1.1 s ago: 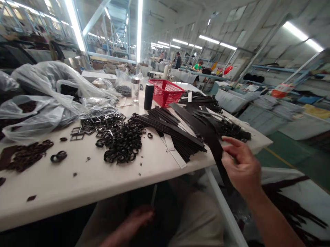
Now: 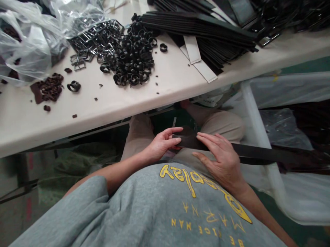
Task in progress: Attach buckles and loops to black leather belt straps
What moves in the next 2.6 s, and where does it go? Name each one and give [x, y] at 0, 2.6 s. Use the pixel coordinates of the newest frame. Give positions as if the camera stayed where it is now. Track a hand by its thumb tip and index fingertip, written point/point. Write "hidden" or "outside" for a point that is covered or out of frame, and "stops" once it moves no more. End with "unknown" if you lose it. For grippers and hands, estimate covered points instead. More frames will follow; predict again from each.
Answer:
left hand: [183, 140]/[183, 130] [135, 90]/[145, 95]

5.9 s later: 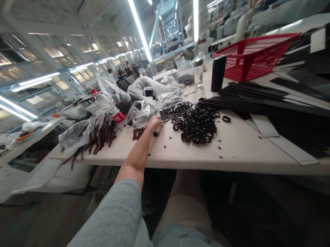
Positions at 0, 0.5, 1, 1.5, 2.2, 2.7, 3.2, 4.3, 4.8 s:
metal belt buckle: [161, 123] [201, 141] [297, 222] [315, 233] outside outside outside outside outside
left hand: [162, 124]/[162, 124] [203, 137]/[198, 137] [282, 208]/[268, 203] [290, 218]/[275, 211] outside outside outside outside/[291, 240] [298, 244]/[286, 235]

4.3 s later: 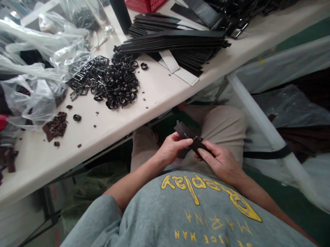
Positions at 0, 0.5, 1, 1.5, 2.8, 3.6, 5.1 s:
black leather belt strap: [199, 145] [195, 145] [196, 143] [198, 145] [260, 188] [258, 129] hidden
metal belt buckle: [196, 141] [192, 144] [196, 143] [197, 142] [218, 181] hidden hidden
black leather keeper loop: hidden hidden hidden hidden [288, 194] [251, 135] hidden
left hand: [195, 141]/[190, 137] [190, 137]/[188, 136] [192, 137]/[188, 137] [190, 137]/[198, 137] [213, 181]/[218, 185] [245, 163]/[228, 161] unknown
right hand: [198, 150]/[194, 152] [196, 149]/[194, 151] [194, 147]/[197, 156] [197, 147]/[198, 155] [301, 190]/[326, 186] [226, 157]/[216, 142] unknown

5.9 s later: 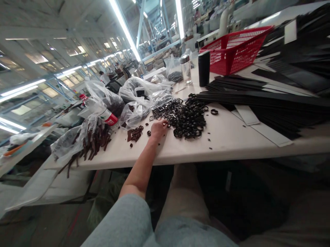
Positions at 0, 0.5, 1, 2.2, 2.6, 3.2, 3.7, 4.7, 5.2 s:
black leather keeper loop: [168, 126] [163, 131] [217, 154] outside outside outside outside outside outside
left hand: [167, 125]/[168, 124] [160, 130]/[162, 128] [222, 152]/[218, 150] outside outside outside outside outside outside

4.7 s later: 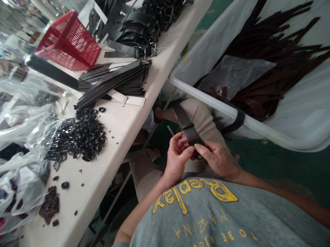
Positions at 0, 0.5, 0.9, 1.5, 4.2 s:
black leather belt strap: [186, 124] [188, 124] [183, 129] [171, 132] outside
black leather keeper loop: [188, 127] [190, 129] [186, 133] [188, 144] hidden
left hand: [194, 147]/[183, 134] [199, 150]/[188, 129] [183, 134]/[189, 131] [189, 143]/[192, 141] [173, 155]/[173, 152]
right hand: [194, 145]/[193, 154] [197, 148]/[195, 153] [196, 151]/[195, 160] [191, 149]/[193, 158] outside

